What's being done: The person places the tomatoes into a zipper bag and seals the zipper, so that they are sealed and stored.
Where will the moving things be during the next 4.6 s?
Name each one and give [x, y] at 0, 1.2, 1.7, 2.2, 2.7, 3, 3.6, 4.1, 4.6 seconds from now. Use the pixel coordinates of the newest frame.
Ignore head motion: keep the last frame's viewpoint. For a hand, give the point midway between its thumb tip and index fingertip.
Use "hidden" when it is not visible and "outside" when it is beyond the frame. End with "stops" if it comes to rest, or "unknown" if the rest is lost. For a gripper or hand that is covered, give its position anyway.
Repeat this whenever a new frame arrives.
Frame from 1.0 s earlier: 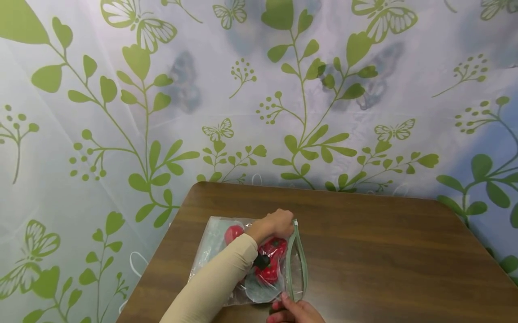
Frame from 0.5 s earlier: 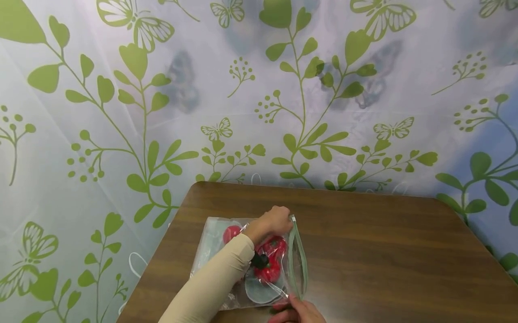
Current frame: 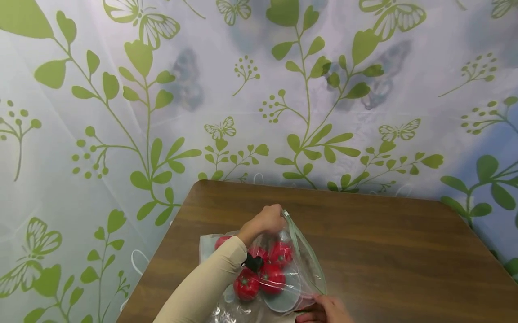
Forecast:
clear zipper bag of tomatoes: [263, 272] [294, 261] [294, 262] [295, 261] [295, 261] [295, 261] [295, 261] [294, 260] hidden
left hand: [283, 222] [282, 202] [286, 201] [290, 202] [290, 201] [290, 200] [289, 198] [287, 197] unknown
right hand: [309, 301] [360, 226] [305, 199] [290, 197] [292, 200] [300, 206] [322, 220] [338, 231] unknown

